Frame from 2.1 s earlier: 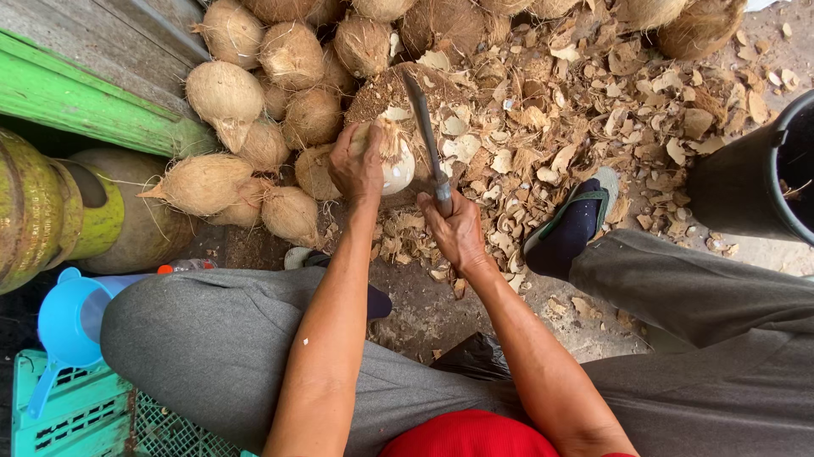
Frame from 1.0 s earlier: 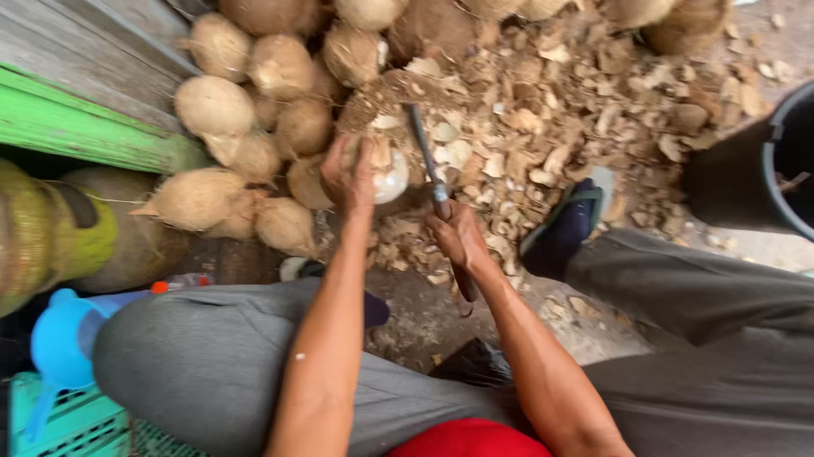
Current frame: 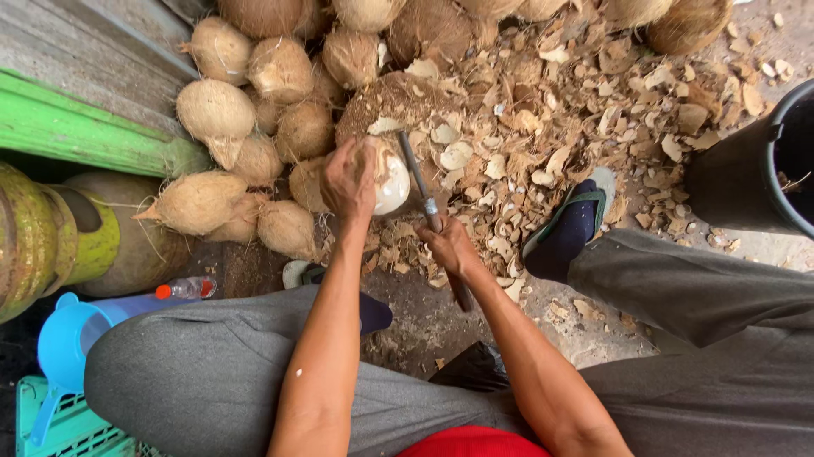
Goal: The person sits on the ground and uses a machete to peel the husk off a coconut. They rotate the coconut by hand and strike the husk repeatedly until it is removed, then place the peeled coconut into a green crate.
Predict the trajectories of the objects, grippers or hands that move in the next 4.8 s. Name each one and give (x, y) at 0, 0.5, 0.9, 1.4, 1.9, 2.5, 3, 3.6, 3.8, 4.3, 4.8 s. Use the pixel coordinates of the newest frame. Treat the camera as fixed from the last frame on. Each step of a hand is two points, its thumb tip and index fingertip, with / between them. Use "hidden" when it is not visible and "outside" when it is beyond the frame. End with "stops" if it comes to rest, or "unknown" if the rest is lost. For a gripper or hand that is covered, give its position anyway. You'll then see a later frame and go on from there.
machete with wooden handle: (431, 209) (431, 204) (439, 195) (439, 194) (441, 194) (443, 190) (446, 181) (431, 195) (452, 178) (449, 193) (437, 190)
left hand: (367, 139)/(354, 137) (366, 151)/(361, 147) (368, 151)/(360, 146) (358, 133)/(351, 147) (357, 126)/(351, 144) (343, 142)/(336, 159) (362, 136)/(357, 141) (358, 129)/(365, 140) (357, 132)/(366, 144) (363, 134)/(369, 143) (360, 126)/(373, 136)
right hand: (416, 217)/(433, 232) (419, 228)/(427, 242) (421, 223)/(431, 237) (424, 214)/(437, 233) (423, 207)/(441, 227) (428, 212)/(440, 229) (427, 203)/(433, 206) (421, 213)/(430, 231) (429, 210)/(432, 220) (426, 200)/(437, 220) (418, 207)/(439, 226)

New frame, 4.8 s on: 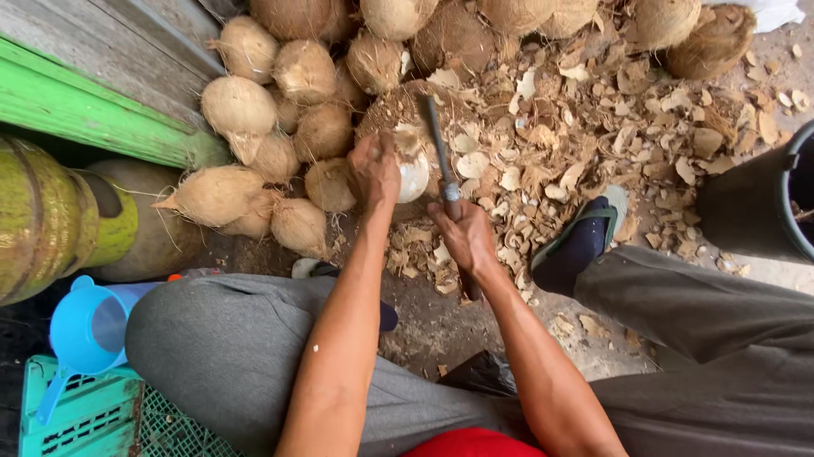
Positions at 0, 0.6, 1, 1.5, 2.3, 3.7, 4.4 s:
partly peeled coconut: (399, 166) (399, 161) (400, 157) (395, 161) (405, 160) (382, 160) (386, 161)
left hand: (380, 122)/(392, 133) (372, 124)/(386, 132) (380, 127)/(389, 132) (378, 126)/(387, 129) (394, 125)/(378, 123) (380, 142)/(351, 139) (373, 133)/(334, 149)
right hand: (431, 206)/(450, 225) (429, 208)/(441, 224) (433, 209)/(441, 226) (435, 212)/(448, 231) (439, 211)/(443, 227) (428, 225)/(441, 243) (440, 205)/(453, 226)

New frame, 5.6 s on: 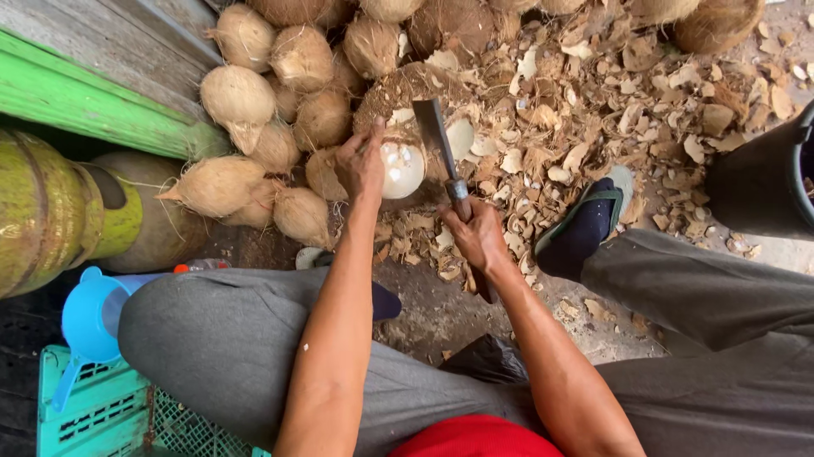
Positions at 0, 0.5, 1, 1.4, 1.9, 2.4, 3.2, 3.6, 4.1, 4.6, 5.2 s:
left hand: (380, 121)/(381, 136) (379, 122)/(380, 144) (384, 122)/(386, 136) (380, 121)/(388, 143) (386, 121)/(391, 129) (380, 120)/(390, 147) (386, 119)/(388, 142) (383, 123)/(390, 139) (385, 127)/(392, 150) (386, 130)/(394, 144) (374, 136)/(380, 147)
right hand: (443, 206)/(457, 225) (445, 198)/(447, 211) (438, 207)/(449, 224) (442, 193)/(449, 206) (440, 194)/(451, 218) (445, 209)/(456, 223) (438, 206)/(453, 225) (437, 210)/(448, 229) (435, 209)/(448, 226) (443, 215)/(447, 232) (441, 204)/(453, 222)

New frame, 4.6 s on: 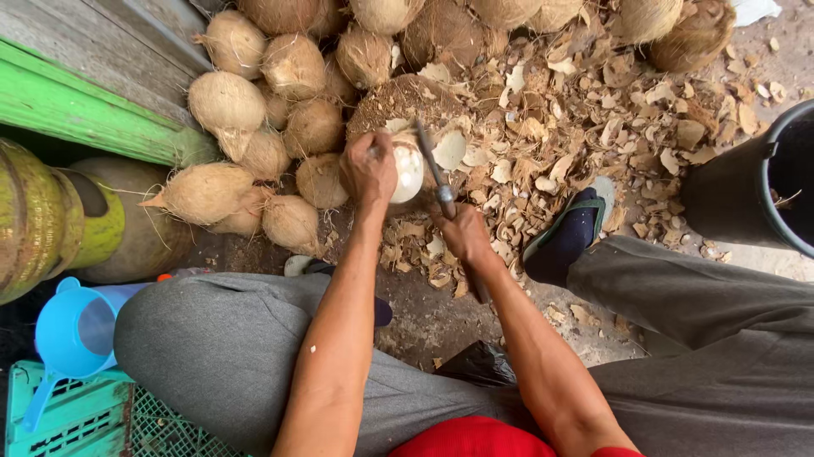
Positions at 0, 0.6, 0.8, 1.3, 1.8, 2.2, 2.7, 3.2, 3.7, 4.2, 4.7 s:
machete with wooden handle: (444, 197) (446, 189) (438, 202) (455, 192) (456, 184) (444, 202) (439, 202) (448, 193) (441, 199) (440, 198) (449, 187)
left hand: (380, 131)/(388, 145) (368, 137)/(373, 148) (374, 136)/(375, 147) (383, 143)/(379, 147) (380, 145)/(378, 144) (383, 147)/(374, 144) (382, 138)/(373, 136) (382, 127)/(367, 132) (367, 128)/(371, 144) (369, 124)/(373, 151) (384, 137)/(368, 132)
right hand: (435, 216)/(439, 233) (434, 205)/(446, 223) (427, 218)/(437, 235) (433, 206)/(436, 208) (439, 204)/(445, 223) (429, 218)/(429, 230) (429, 214)/(438, 229) (435, 220)/(441, 231) (430, 211)/(438, 233) (431, 214)/(432, 227) (437, 215)/(449, 234)

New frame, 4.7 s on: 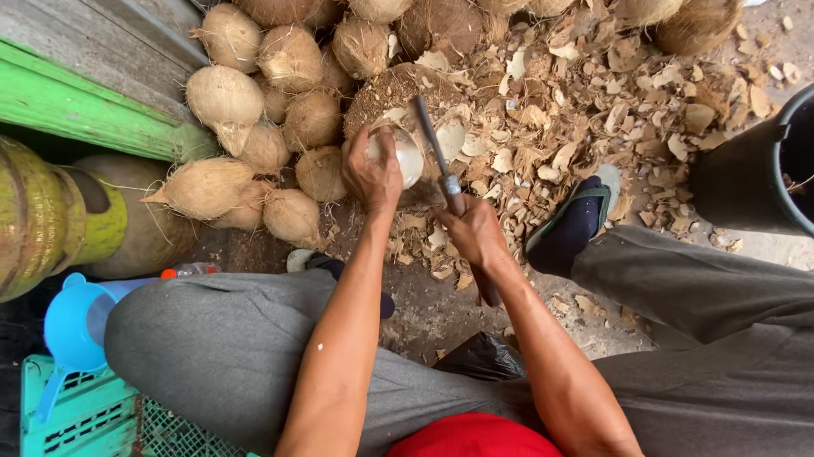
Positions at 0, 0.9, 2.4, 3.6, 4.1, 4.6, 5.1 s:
partly peeled coconut: (392, 157) (396, 165) (391, 155) (403, 145) (387, 150) (396, 153) (401, 151)
left hand: (385, 137)/(369, 132) (396, 143)/(377, 141) (400, 125)/(375, 121) (400, 110)/(393, 125) (417, 141)/(372, 112) (398, 116)/(387, 120) (399, 110)/(385, 117)
right hand: (439, 215)/(451, 234) (432, 222)/(433, 237) (440, 214)/(457, 229) (448, 209)/(448, 220) (443, 212)/(444, 220) (441, 198)/(448, 217) (440, 207)/(446, 218)

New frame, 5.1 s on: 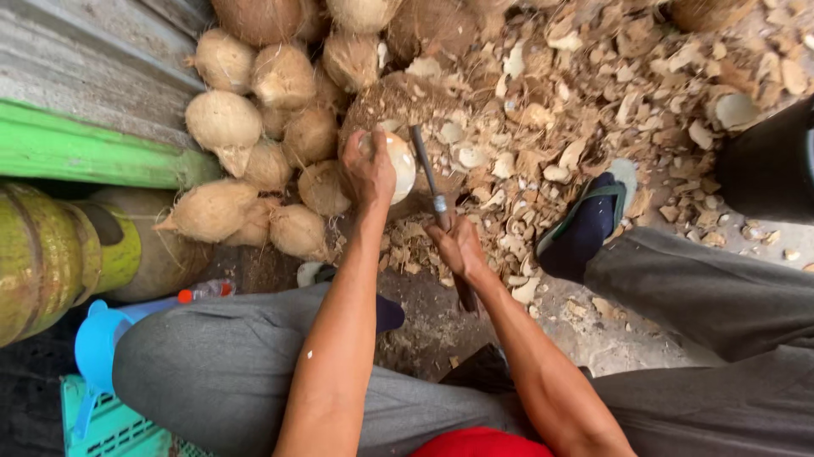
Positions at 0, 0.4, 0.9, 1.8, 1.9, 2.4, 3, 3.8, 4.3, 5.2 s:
machete with wooden handle: (440, 206) (436, 203) (445, 199) (439, 202) (437, 217) (438, 203) (449, 197) (449, 198) (451, 187) (433, 195)
left hand: (379, 128)/(367, 135) (378, 129)/(364, 137) (378, 127)/(369, 140) (390, 158)/(359, 133) (374, 139)/(365, 131) (381, 142)/(370, 134) (376, 127)/(373, 129) (376, 114)/(377, 135) (385, 117)/(379, 138) (388, 112)/(387, 132)
right hand: (429, 222)/(437, 233) (423, 226)/(423, 233) (428, 217)/(439, 238) (422, 222)/(436, 222) (417, 224)/(433, 235) (420, 212)/(435, 233) (432, 204)/(435, 220) (436, 218)/(439, 224) (433, 207)/(440, 225) (420, 199)/(437, 220)

